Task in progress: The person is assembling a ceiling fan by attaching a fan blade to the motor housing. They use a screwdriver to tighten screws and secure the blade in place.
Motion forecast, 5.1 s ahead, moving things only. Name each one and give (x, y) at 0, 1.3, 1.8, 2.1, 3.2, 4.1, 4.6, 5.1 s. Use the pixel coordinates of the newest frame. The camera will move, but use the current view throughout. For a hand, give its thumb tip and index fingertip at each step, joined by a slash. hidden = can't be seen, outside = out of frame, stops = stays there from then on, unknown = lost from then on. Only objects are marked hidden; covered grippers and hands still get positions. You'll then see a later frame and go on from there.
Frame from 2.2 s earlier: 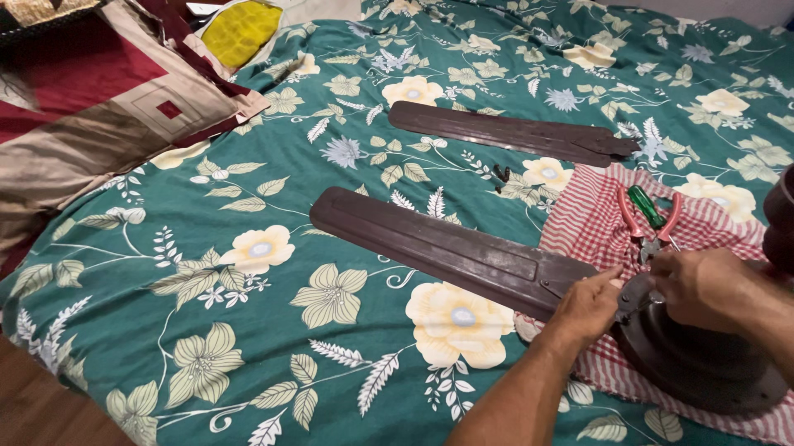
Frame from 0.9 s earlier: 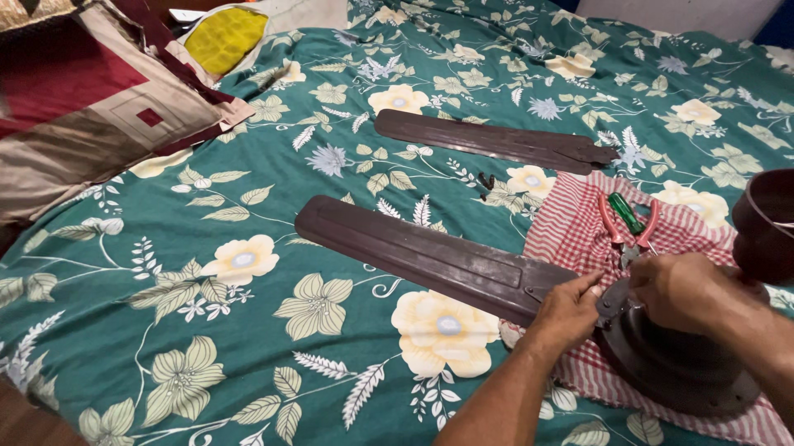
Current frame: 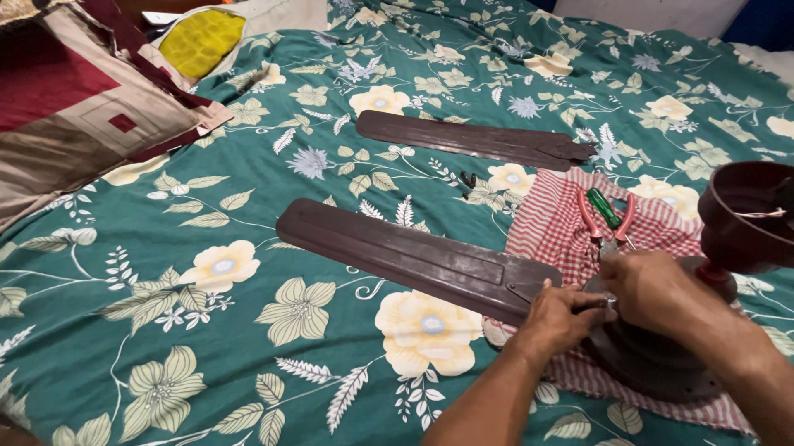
right hand: (612, 285)/(606, 277) (611, 278)/(628, 259) (619, 273)/(627, 261) (619, 273)/(612, 249) (613, 300)/(621, 307) (613, 303)/(609, 303) (610, 303)/(612, 301) (619, 294)/(624, 294)

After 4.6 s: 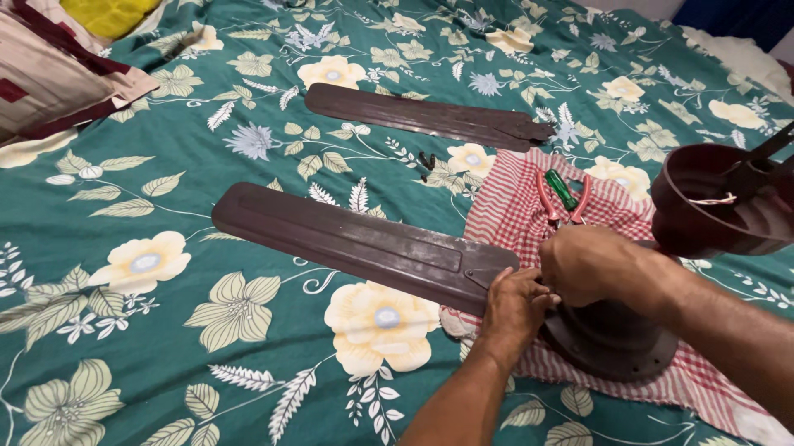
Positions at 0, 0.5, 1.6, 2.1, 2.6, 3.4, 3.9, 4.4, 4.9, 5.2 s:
right hand: (568, 285)/(569, 283) (576, 276)/(581, 276) (571, 270)/(562, 247) (564, 260)/(560, 246) (563, 258)/(577, 251) (559, 257)/(582, 247) (555, 263)/(561, 249) (558, 268)/(565, 256) (563, 263)/(574, 256) (562, 268)/(574, 257)

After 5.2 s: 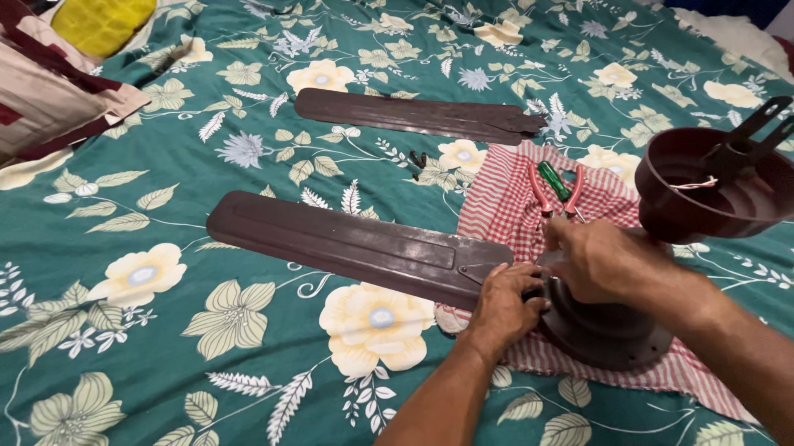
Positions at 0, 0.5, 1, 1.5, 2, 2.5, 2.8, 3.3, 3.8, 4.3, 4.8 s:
left hand: (544, 304)/(540, 284) (537, 295)/(540, 284) (543, 298)/(545, 285) (541, 297)/(543, 286) (544, 299)/(545, 286) (539, 290)/(538, 282) (543, 289)/(540, 282) (549, 291)/(543, 286) (543, 256)/(519, 233) (505, 230)/(510, 225) (513, 234)/(530, 245)
right hand: (547, 262)/(559, 251) (552, 264)/(566, 250) (558, 264)/(572, 254) (562, 273)/(552, 262) (553, 267)/(542, 260) (558, 262)/(549, 245) (564, 259)/(560, 254) (556, 256)/(552, 252) (574, 260)/(567, 247) (556, 261)/(561, 255) (579, 267)/(576, 265)

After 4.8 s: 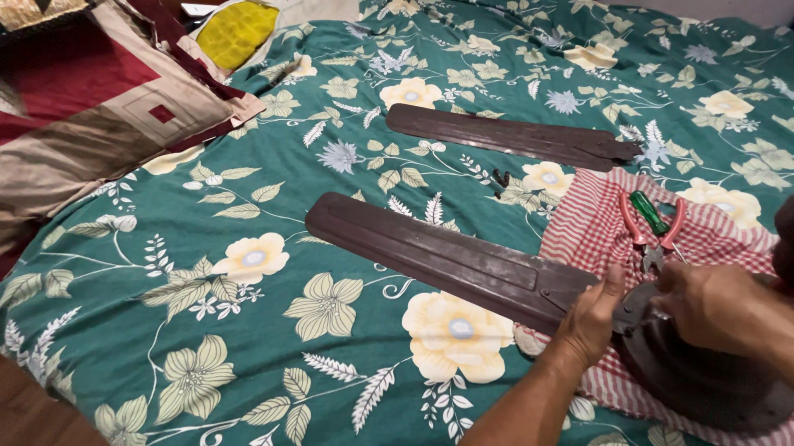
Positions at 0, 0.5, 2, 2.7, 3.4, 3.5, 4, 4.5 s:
left hand: (615, 264)/(628, 279) (611, 259)/(630, 280) (626, 269)/(642, 287) (620, 269)/(645, 293) (631, 268)/(635, 273) (631, 268)/(640, 279) (625, 270)/(632, 273) (629, 274)/(638, 277)
right hand: (682, 311)/(677, 307) (662, 300)/(669, 290) (665, 309)/(666, 300) (669, 312)/(666, 305) (670, 315)/(670, 307) (669, 312)/(670, 307) (681, 314)/(667, 307) (679, 307)/(645, 290)

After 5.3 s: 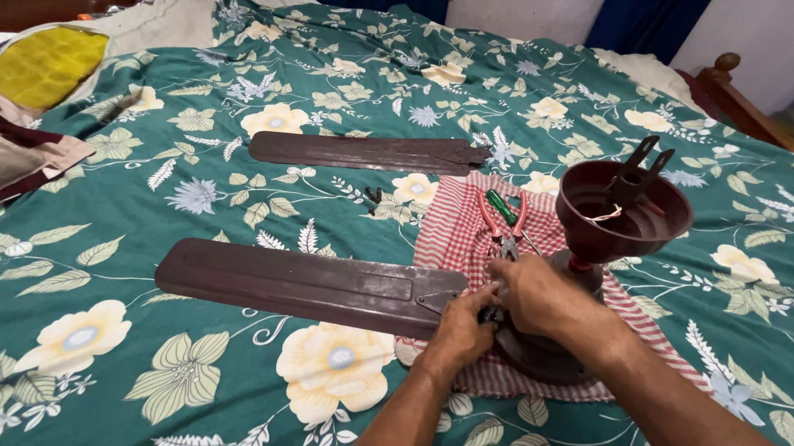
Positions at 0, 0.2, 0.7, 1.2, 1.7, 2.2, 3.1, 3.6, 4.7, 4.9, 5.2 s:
small metal spanner: (500, 290) (500, 292) (499, 298) (502, 303) hidden hidden (504, 307) (502, 292) (505, 304) stops

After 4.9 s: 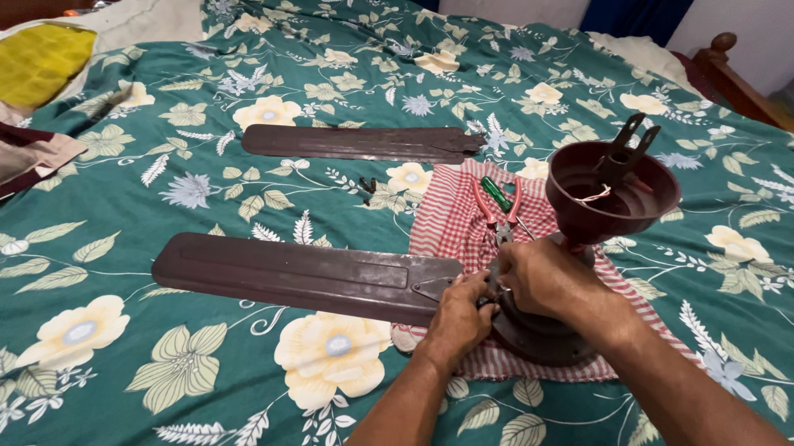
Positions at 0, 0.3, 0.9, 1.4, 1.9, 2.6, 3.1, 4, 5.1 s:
small metal spanner: (504, 289) (505, 291) (503, 290) (508, 285) (460, 227) (391, 182) (390, 192) stops
small dark screw: hidden hidden hidden (497, 298) (444, 235) (372, 183) (370, 184) (366, 186) (363, 187)
left hand: (493, 308)/(492, 294) (495, 308)/(494, 294) (492, 309)/(494, 297) (494, 305)/(496, 292) (439, 237)/(441, 230) (370, 188)/(367, 180) (367, 196)/(361, 197) (363, 188)/(359, 185) (364, 193)/(358, 184)
right hand: (504, 278)/(501, 270) (509, 282)/(504, 276) (507, 283)/(498, 276) (509, 277)/(496, 272) (470, 218)/(472, 211) (400, 187)/(401, 179) (398, 196)/(397, 188) (401, 201)/(401, 193) (408, 205)/(407, 198)

